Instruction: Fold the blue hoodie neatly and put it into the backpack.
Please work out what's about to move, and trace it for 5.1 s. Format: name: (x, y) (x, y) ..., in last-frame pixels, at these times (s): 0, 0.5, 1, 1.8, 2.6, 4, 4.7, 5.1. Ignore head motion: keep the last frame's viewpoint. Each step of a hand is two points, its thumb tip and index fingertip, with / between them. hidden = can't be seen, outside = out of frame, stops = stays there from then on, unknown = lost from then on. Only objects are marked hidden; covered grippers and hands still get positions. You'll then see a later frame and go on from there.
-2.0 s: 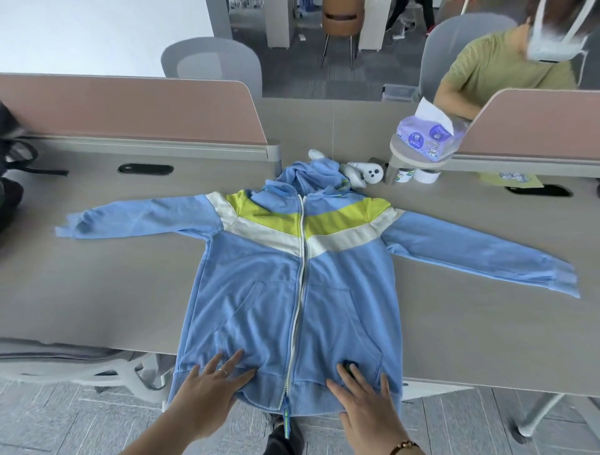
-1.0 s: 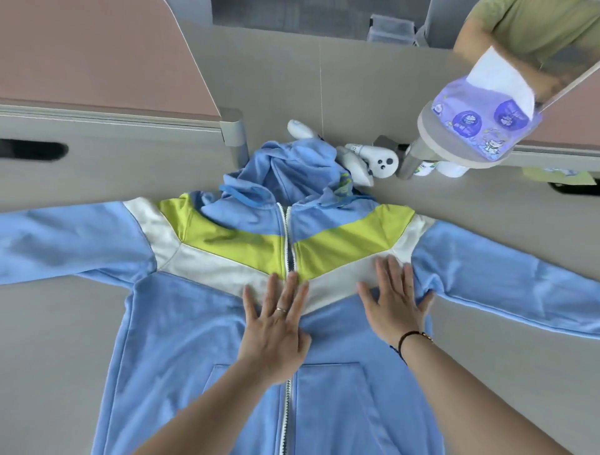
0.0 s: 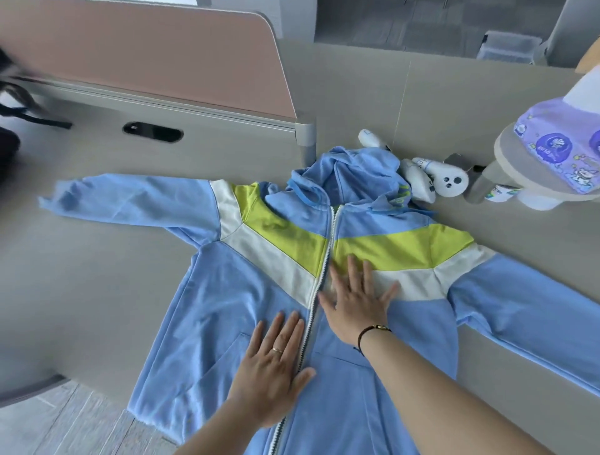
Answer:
blue zip hoodie with green and white stripes: (311, 314) (311, 314) (311, 314) (311, 314) (311, 314) (476, 352) (304, 302) (304, 291)
left hand: (311, 368)/(298, 328) (247, 332)/(244, 303) (214, 343)/(229, 321) outside outside outside (231, 208)/(223, 193) (285, 273)/(281, 241)
right hand: (321, 289)/(332, 259) (297, 326)/(316, 299) (309, 358)/(325, 318) outside outside outside (373, 286)/(387, 262) (379, 284)/(397, 257)

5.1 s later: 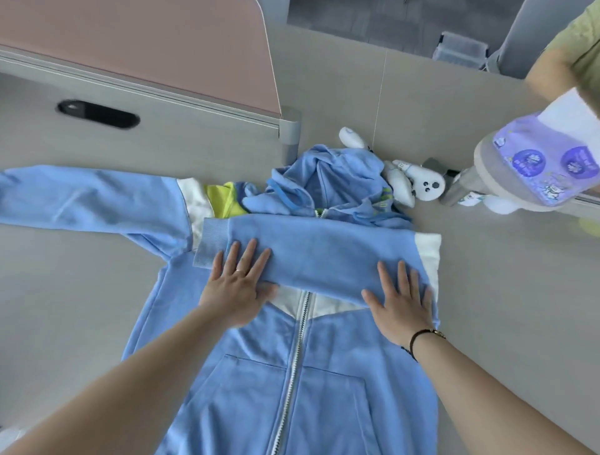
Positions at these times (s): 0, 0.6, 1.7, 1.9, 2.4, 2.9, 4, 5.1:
blue zip hoodie with green and white stripes: (302, 310) (302, 310) (119, 201) (79, 182) (164, 209) (103, 209) (302, 309) (310, 259)
left hand: (274, 284)/(265, 247) (177, 294)/(169, 247) outside outside outside outside (268, 289)/(263, 240) (285, 212)/(272, 214)
right hand: (367, 290)/(383, 262) (325, 295)/(341, 262) (67, 237)/(85, 203) (47, 201)/(90, 179) (52, 219)/(91, 193) (34, 194)/(84, 192) (433, 274)/(449, 277) (368, 252)/(376, 271)

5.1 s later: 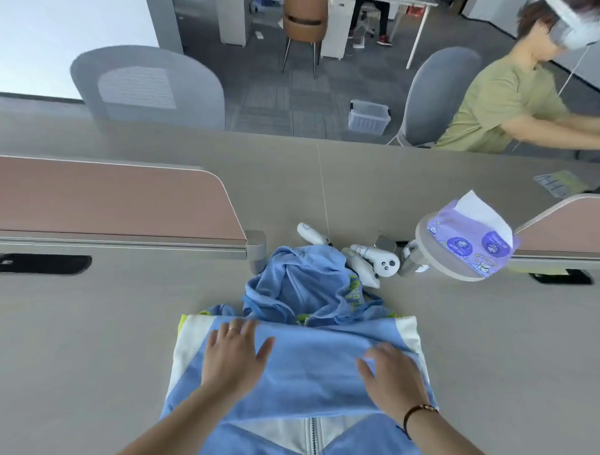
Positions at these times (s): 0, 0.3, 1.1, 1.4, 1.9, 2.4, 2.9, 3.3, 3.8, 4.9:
blue zip hoodie with green and white stripes: (305, 380) (300, 351) (311, 366) (326, 439) outside outside outside outside outside outside
left hand: (271, 339)/(255, 336) (263, 279)/(255, 278) (304, 293)/(308, 264) (281, 391)/(313, 355) outside outside outside outside outside outside
right hand: (357, 356)/(367, 369) (331, 270)/(335, 267) (342, 271)/(335, 265) (378, 406)/(378, 402) outside outside outside outside outside outside

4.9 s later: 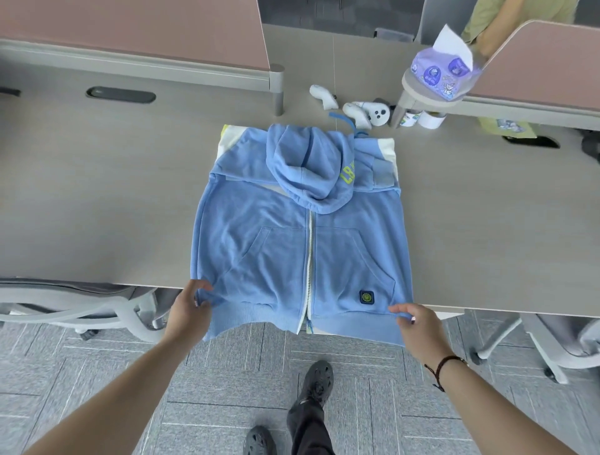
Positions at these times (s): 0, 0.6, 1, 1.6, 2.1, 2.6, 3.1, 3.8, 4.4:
blue zip hoodie with green and white stripes: (307, 225) (306, 232) (307, 229) (309, 206) (311, 178) (305, 187) (305, 187) (288, 178) (230, 172)
left hand: (201, 304)/(213, 290) (220, 334)/(218, 288) (191, 315)/(193, 303) (211, 227)/(221, 224) (259, 121)/(243, 101) (316, 173)/(303, 151) (297, 162)/(288, 141) (260, 157)/(249, 136) (277, 237)/(256, 220)
right hand: (404, 319)/(389, 313) (388, 335)/(375, 303) (390, 305)/(393, 300) (412, 241)/(417, 252) (379, 127)/(389, 112) (312, 171)/(322, 152) (287, 148)/(293, 134) (346, 171)/(363, 161) (275, 220)/(274, 216)

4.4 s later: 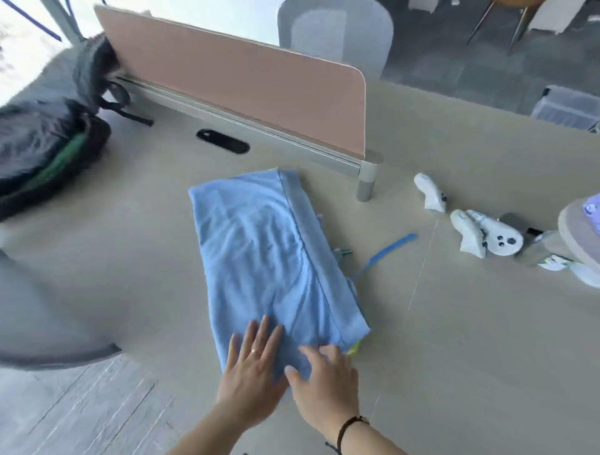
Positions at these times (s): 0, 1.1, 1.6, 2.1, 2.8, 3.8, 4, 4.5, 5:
blue zip hoodie with green and white stripes: (272, 267) (258, 273) (260, 288) (259, 239) (258, 243) (308, 266) (303, 269) (302, 267) (302, 277)
left hand: (288, 377)/(278, 335) (258, 366)/(271, 332) (251, 380)/(248, 375) (219, 210)/(215, 188) (246, 253)/(235, 230) (286, 264)/(270, 245) (273, 258)/(257, 228) (277, 257)/(271, 215) (276, 262)/(277, 233)
right hand: (285, 368)/(296, 345) (336, 387)/(304, 343) (315, 353)/(331, 350) (263, 203)/(266, 189) (262, 253)/(272, 227) (327, 269)/(351, 241) (327, 268)/(348, 240) (328, 271)/(347, 242) (326, 265)/(336, 240)

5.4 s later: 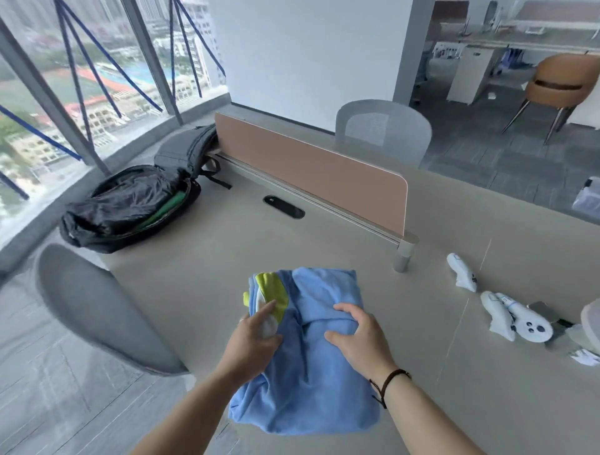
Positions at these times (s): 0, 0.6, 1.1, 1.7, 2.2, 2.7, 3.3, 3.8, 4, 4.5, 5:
blue zip hoodie with green and white stripes: (305, 349) outside outside outside outside outside (45, 197) (129, 199) (138, 209) stops
left hand: (280, 337)/(277, 300) outside outside outside outside outside (15, 168)/(31, 154) (106, 173)/(120, 166) (114, 183)/(127, 178) (112, 189)/(131, 176) (112, 203)/(140, 182)
right hand: (326, 334)/(333, 309) outside/(135, 452) outside outside outside outside (38, 181)/(47, 171) (125, 184)/(135, 177) (133, 196)/(144, 189) (122, 185)/(143, 179) (130, 194)/(152, 189)

